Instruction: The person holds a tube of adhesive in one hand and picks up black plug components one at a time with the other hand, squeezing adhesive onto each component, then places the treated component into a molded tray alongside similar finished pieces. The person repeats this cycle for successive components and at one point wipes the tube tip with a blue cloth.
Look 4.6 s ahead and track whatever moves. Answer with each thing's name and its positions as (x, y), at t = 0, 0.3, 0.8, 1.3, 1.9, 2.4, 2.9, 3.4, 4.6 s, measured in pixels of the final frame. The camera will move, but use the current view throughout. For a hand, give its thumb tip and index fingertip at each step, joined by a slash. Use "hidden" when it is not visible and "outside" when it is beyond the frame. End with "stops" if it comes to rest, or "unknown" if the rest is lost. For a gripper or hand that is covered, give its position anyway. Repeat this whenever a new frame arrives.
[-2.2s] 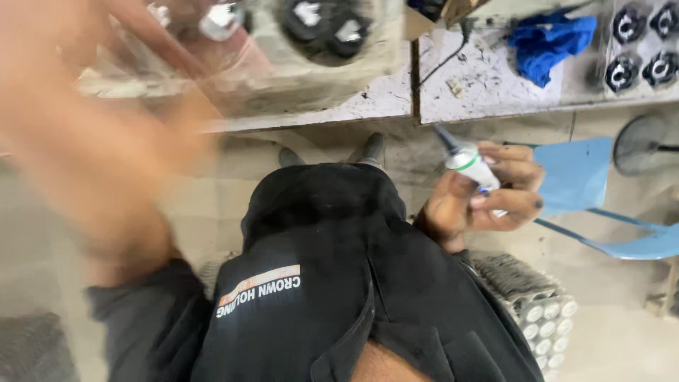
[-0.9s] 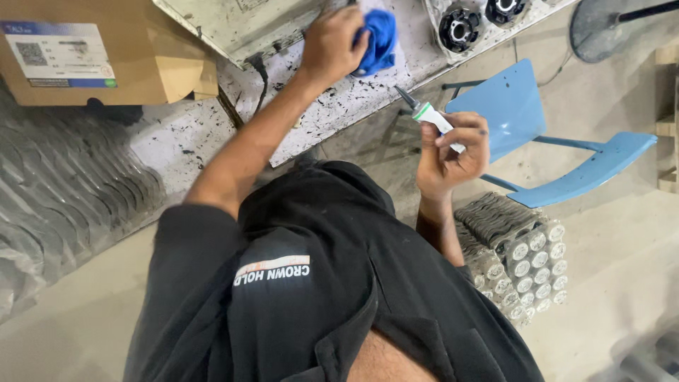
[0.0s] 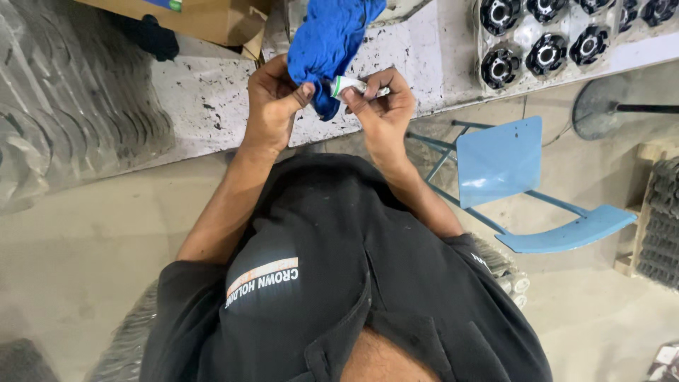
white adhesive tube with dark nozzle: (350, 87) (338, 78) (309, 64) (293, 69) (307, 88) (313, 94) (314, 99) (312, 98) (341, 123)
blue cloth: (327, 45) (330, 35) (286, 33) (263, 31) (291, 50) (300, 56) (305, 61) (302, 59) (357, 73)
left hand: (320, 76)/(317, 47) (315, 62)/(301, 50) (261, 68)/(248, 57) (244, 53)/(231, 26) (262, 57)/(263, 55) (270, 66)/(269, 60) (278, 76)/(281, 57) (271, 73)/(275, 57) (299, 82)/(306, 83)
right hand: (346, 88)/(368, 92) (332, 72)/(354, 69) (343, 44)/(337, 51) (318, 85)/(318, 71) (317, 105)/(311, 109) (322, 99)/(311, 109) (314, 120)/(311, 116) (315, 123)/(306, 115) (337, 161)/(349, 137)

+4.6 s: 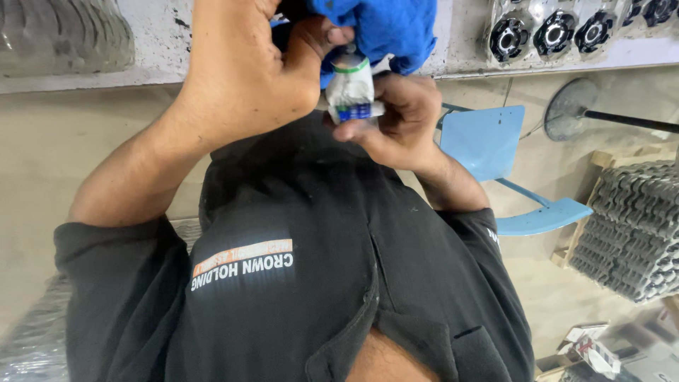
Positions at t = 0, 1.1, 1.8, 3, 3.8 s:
white adhesive tube with dark nozzle: (351, 87) (357, 59) (354, 28) (357, 26) outside
blue cloth: (382, 29) (372, 15) (315, 11) (276, 19) (271, 30)
left hand: (312, 28)/(322, 31) (302, 0)/(297, 18) (297, 16)/outside outside (47, 226)/outside
right hand: (339, 130)/(354, 105) (378, 82)/(389, 54) (360, 33)/(365, 22) (365, 26)/(375, 9) outside

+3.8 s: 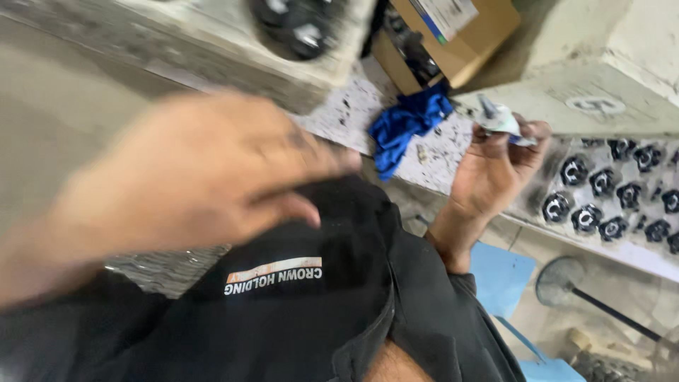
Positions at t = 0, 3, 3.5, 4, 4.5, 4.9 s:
white adhesive tube with dark nozzle: (501, 121) (350, 117) (230, 98) (176, 100) (166, 106) (133, 98)
black plug component: hidden hidden (36, 3) (50, 21) (42, 22) outside
right hand: (502, 137)/(527, 131) (343, 129)/(382, 143) (226, 99)/(272, 105) (172, 134)/(195, 127) (154, 136)/(195, 141) (120, 120)/(166, 135)

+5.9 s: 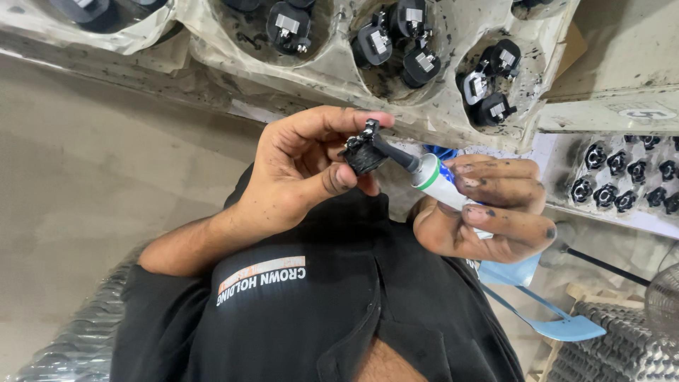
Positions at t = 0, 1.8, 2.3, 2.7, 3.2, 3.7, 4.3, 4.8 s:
white adhesive tube with dark nozzle: (441, 181) (480, 161) (471, 163) (497, 166) (470, 173) (434, 169) (433, 174) (443, 172)
black plug component: hidden hidden hidden hidden (348, 102) (358, 103) (362, 109) (364, 107)
right hand: (445, 187)/(484, 205) (487, 175)/(512, 187) (480, 176)/(500, 188) (496, 178)/(522, 191) (459, 175)/(507, 187) (422, 192)/(466, 191) (408, 214)/(461, 203) (433, 178)/(482, 197)

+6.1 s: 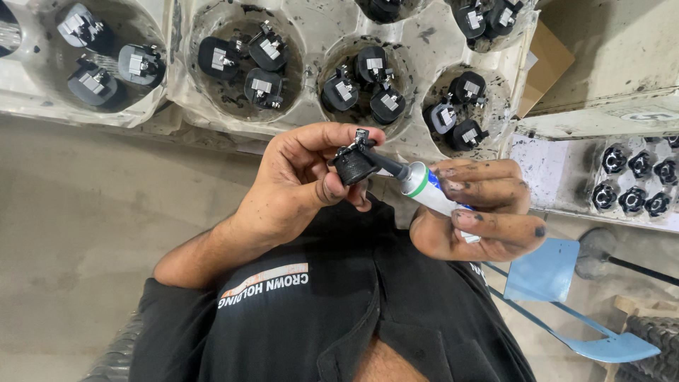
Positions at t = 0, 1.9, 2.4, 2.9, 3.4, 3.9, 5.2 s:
white adhesive tube with dark nozzle: (429, 189) (476, 198) (475, 198) (483, 195) (445, 202) (428, 204) (419, 208)
black plug component: hidden hidden hidden hidden (365, 153) (365, 155) (339, 162)
right hand: (432, 199)/(470, 210) (475, 208)/(511, 224) (473, 211)/(508, 227) (482, 207)/(520, 226) (449, 214)/(482, 228) (410, 232)/(462, 235) (416, 211)/(461, 234)

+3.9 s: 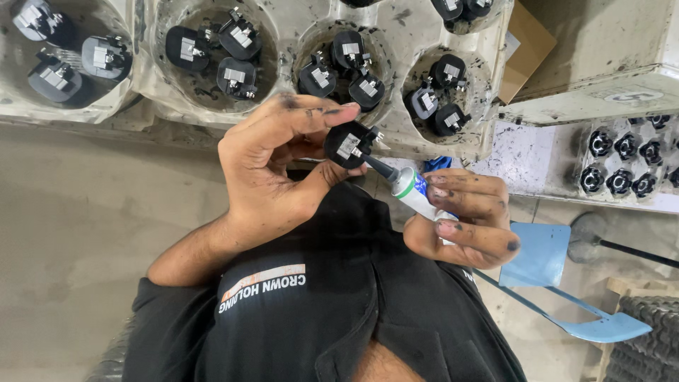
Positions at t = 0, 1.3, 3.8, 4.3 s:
white adhesive tube with dark nozzle: (417, 193) (407, 196) (404, 184) (409, 180)
black plug component: (349, 144) (322, 153) hidden hidden
left hand: (353, 157)/(343, 121) (316, 182)/(314, 123) unknown
right hand: (401, 223)/(453, 222) (405, 200)/(451, 221) (401, 202)/(443, 215) (407, 199)/(445, 211)

